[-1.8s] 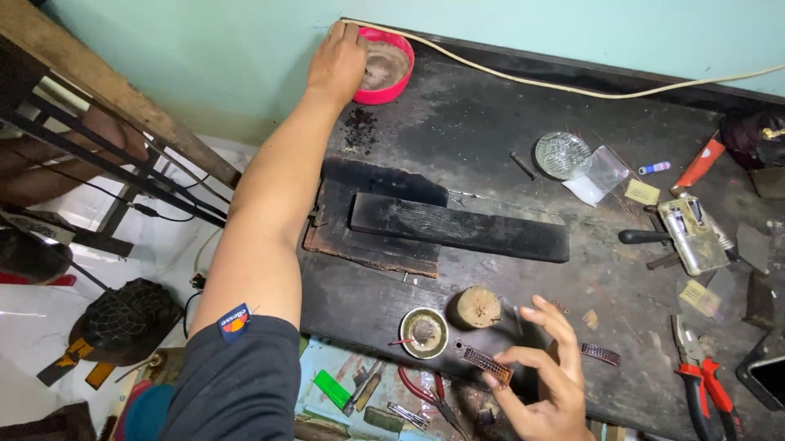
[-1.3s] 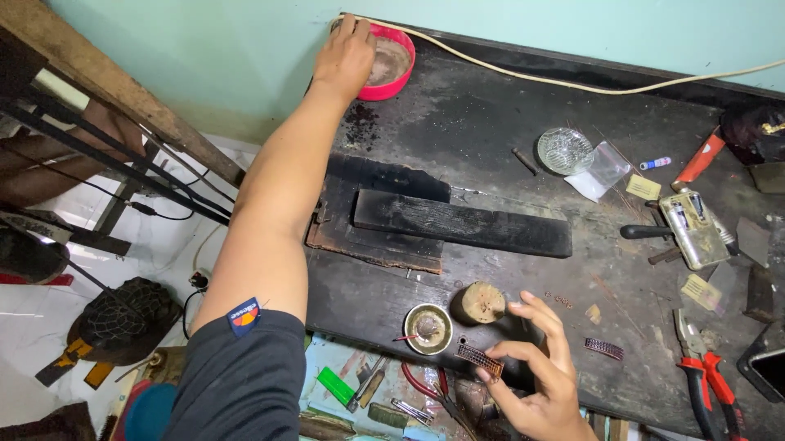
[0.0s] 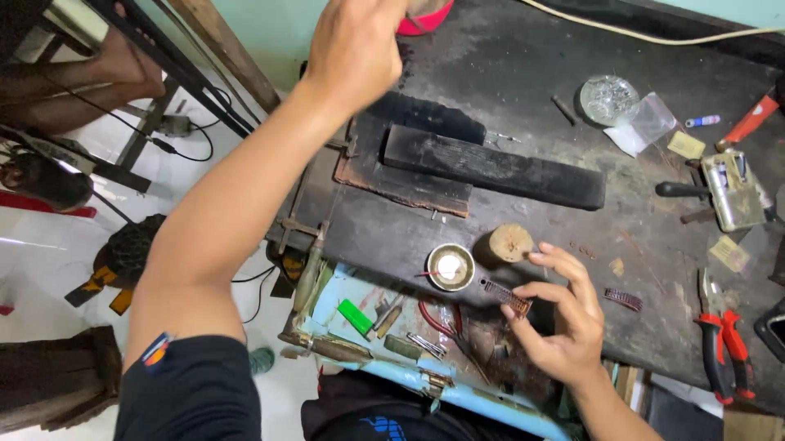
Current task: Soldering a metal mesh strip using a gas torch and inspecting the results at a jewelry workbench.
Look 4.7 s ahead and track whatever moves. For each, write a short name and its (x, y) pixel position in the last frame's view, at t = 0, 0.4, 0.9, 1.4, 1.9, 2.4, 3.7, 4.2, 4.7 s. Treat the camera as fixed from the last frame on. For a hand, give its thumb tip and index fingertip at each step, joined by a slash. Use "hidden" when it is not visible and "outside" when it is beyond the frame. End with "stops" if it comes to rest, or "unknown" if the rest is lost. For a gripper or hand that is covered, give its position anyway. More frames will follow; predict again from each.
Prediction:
curved copper mesh strip: (505, 295) (518, 285) (568, 262) (552, 266) (507, 288) (505, 293) (511, 290) (395, 141) (456, 184)
thin metal tweezers: hidden hidden (502, 294) (398, 223) (386, 224) stops
right hand: (511, 302)/(521, 291) (517, 289)/(534, 282) (561, 268)/(583, 265) (545, 272)/(564, 264) (504, 292)/(518, 284) (502, 299)/(513, 294) (515, 295)/(521, 278) (519, 291)/(533, 267) (529, 286)/(543, 265)

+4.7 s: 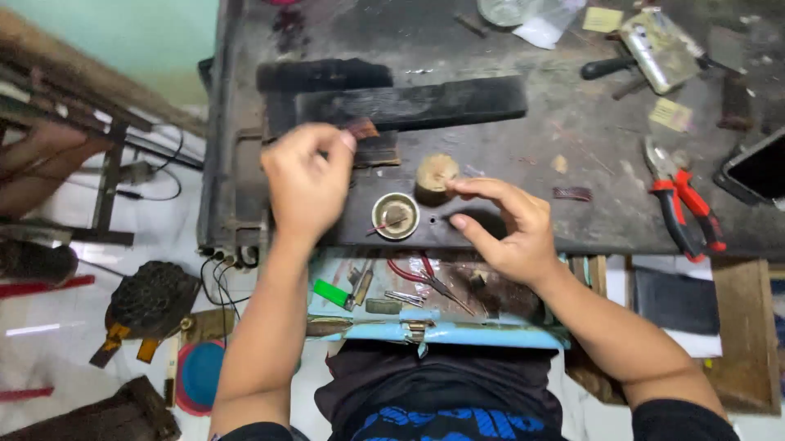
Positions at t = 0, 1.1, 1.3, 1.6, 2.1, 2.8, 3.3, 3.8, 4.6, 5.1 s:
curved copper mesh strip: (357, 130) (441, 231) (440, 228) (435, 224) (430, 229) (412, 200) (401, 193) (401, 197) (415, 205) (410, 203)
left hand: (347, 127)/(345, 135) (449, 261)/(426, 229) (444, 260)/(424, 233) (428, 243)/(424, 239) (406, 229)/(420, 246) (391, 209)/(410, 227) (375, 199)/(405, 213) (376, 203)/(404, 216) (390, 215)/(421, 222) (395, 216)/(418, 225)
right hand: (455, 205)/(460, 180) (460, 217)/(468, 217) (455, 214)/(464, 212) (451, 215)/(457, 212) (447, 223)/(450, 216) (444, 210)/(455, 209) (480, 292)/(488, 261) (747, 364)/(777, 368) (757, 359)/outside unknown

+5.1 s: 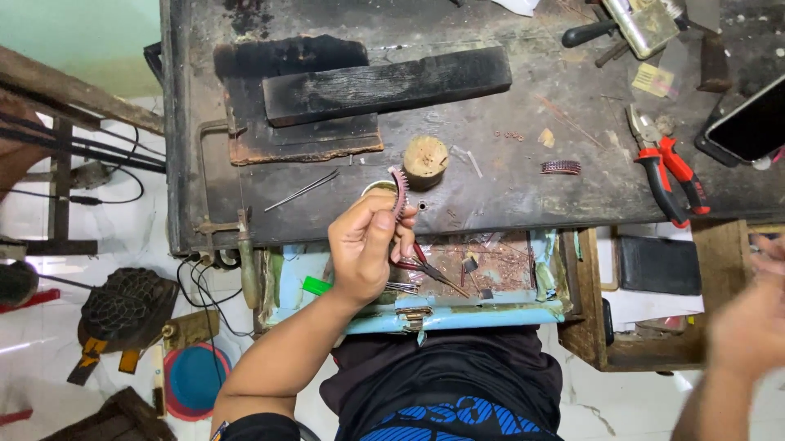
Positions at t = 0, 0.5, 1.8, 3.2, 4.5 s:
curved copper mesh strip: (400, 194) (386, 199) (428, 225) (435, 213) (438, 211)
left hand: (386, 209)/(410, 215) (400, 217)/(402, 220) (410, 226)/(407, 214) (417, 222)/(405, 213) (420, 218)/(412, 214)

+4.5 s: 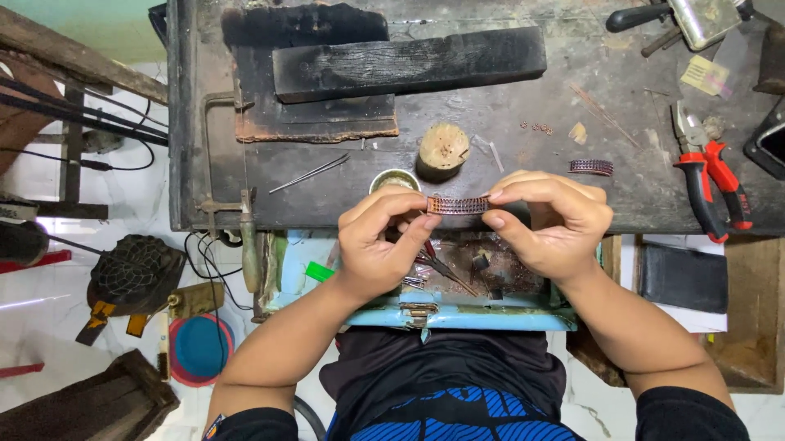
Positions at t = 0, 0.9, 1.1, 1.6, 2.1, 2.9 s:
curved copper mesh strip: (457, 206) (489, 160) (493, 154) (533, 120) (537, 148) (533, 149)
small round metal flux cup: (394, 184) (397, 195) (396, 192) (423, 19) outside outside
left hand: (437, 212)/(429, 206) (402, 230)/(393, 165) (397, 224)/(392, 161) (428, 60)/outside (465, 21)/outside (371, 132)/(369, 147)
right hand: (485, 209)/(497, 201) (500, 170)/(520, 156) (504, 166)/(524, 151) (543, 135)/(566, 128) (543, 144)/(554, 140) (528, 150)/(536, 133)

